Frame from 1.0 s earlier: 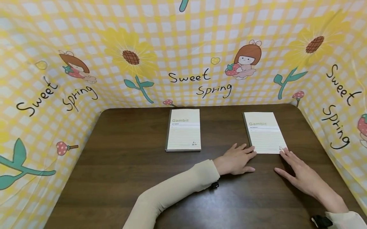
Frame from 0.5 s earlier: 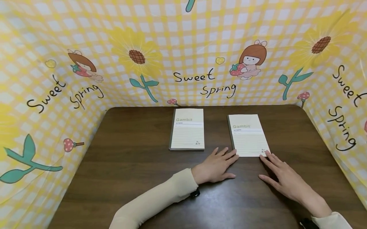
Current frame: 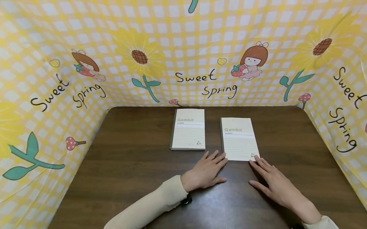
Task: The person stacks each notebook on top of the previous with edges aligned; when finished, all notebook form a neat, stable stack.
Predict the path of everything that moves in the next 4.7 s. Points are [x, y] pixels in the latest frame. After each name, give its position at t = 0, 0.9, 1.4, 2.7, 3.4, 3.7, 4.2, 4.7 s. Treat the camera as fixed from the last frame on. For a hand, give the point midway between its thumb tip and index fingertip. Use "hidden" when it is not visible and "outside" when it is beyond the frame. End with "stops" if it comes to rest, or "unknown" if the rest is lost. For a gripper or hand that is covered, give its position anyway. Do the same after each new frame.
cream Gambit notebook: [239, 139] [240, 139] [243, 144] [214, 134] [191, 127] stops
left hand: [221, 168] [221, 144] [219, 148] [191, 142] [169, 135] stops
right hand: [242, 170] [254, 150] [255, 155] [224, 145] [200, 137] [197, 136] stops

